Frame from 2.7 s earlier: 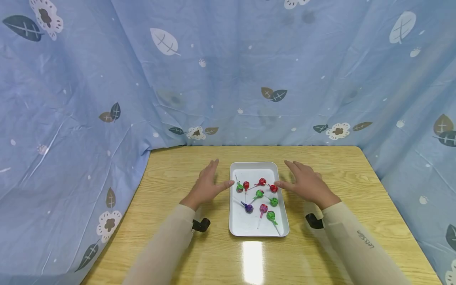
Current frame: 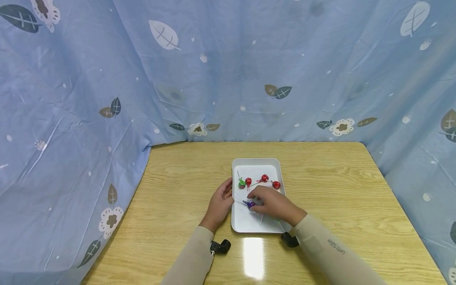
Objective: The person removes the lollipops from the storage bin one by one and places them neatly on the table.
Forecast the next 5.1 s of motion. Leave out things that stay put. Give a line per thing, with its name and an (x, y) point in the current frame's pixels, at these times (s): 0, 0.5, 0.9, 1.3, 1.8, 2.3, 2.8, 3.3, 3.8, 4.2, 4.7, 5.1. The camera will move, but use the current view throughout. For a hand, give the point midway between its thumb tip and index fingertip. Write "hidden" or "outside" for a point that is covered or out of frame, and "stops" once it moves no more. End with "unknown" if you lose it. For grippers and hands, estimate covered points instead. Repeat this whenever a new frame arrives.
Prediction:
purple lollipop: (251, 205) (252, 207) (253, 205) (254, 202) (260, 193) (268, 183) (277, 179) (289, 175) (299, 173) (305, 172) (307, 169) (306, 167)
right hand: (251, 205) (250, 211) (250, 209) (253, 207) (258, 198) (267, 186) (278, 182) (290, 178) (300, 176) (304, 174) (307, 171) (307, 169)

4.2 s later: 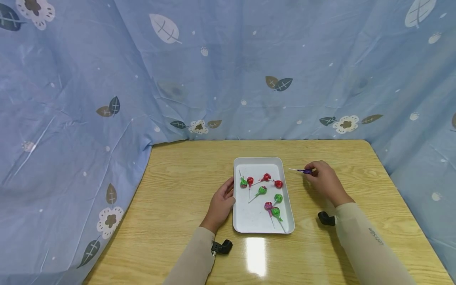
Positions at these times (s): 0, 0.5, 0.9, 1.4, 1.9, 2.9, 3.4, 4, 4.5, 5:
right hand: (307, 173) (310, 170) (310, 168) (309, 167) (310, 167) (313, 166) (309, 163) (294, 164) (283, 167) (275, 173)

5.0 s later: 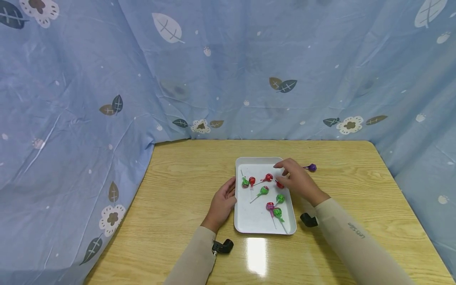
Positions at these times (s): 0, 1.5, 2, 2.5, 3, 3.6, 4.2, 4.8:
red lollipop: (269, 177) (268, 177) (268, 179) (269, 176) (271, 174) (286, 170) (305, 172) (311, 174)
right hand: (277, 174) (268, 179) (268, 182) (268, 179) (270, 178) (285, 172) (304, 173) (313, 175)

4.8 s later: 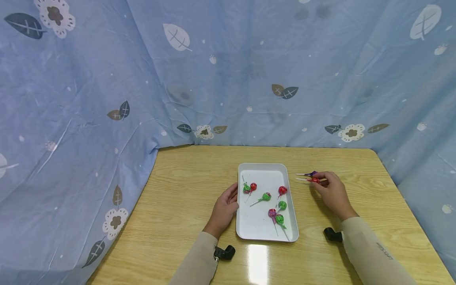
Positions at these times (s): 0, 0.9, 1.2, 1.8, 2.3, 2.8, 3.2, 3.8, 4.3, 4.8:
right hand: (315, 181) (317, 180) (317, 181) (319, 180) (320, 181) (316, 177) (309, 175) (290, 177) (276, 182) (268, 182)

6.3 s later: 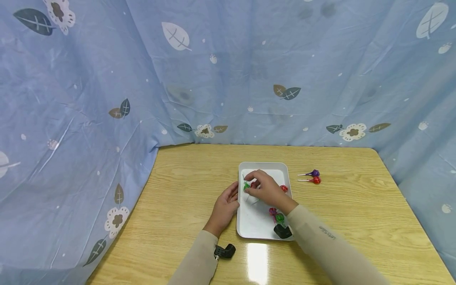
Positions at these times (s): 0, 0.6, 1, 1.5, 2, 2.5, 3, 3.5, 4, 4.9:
green lollipop: (247, 187) (247, 187) (247, 189) (248, 189) (247, 185) (252, 181) (257, 176) (260, 178) (266, 177) (273, 176)
right hand: (247, 186) (245, 188) (244, 192) (246, 193) (246, 187) (250, 183) (257, 178) (260, 179) (266, 177) (274, 177)

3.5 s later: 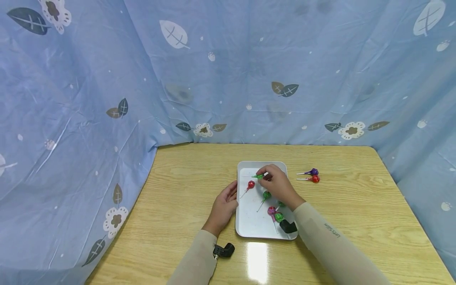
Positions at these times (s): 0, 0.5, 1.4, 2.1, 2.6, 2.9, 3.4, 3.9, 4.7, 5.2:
green lollipop: (259, 177) (265, 176) (272, 175) (282, 175) (289, 176) (295, 178) (302, 180) (308, 181) (316, 186) (317, 185)
right hand: (259, 178) (265, 176) (273, 176) (283, 177) (291, 178) (296, 179) (304, 181) (309, 182) (319, 186) (320, 186)

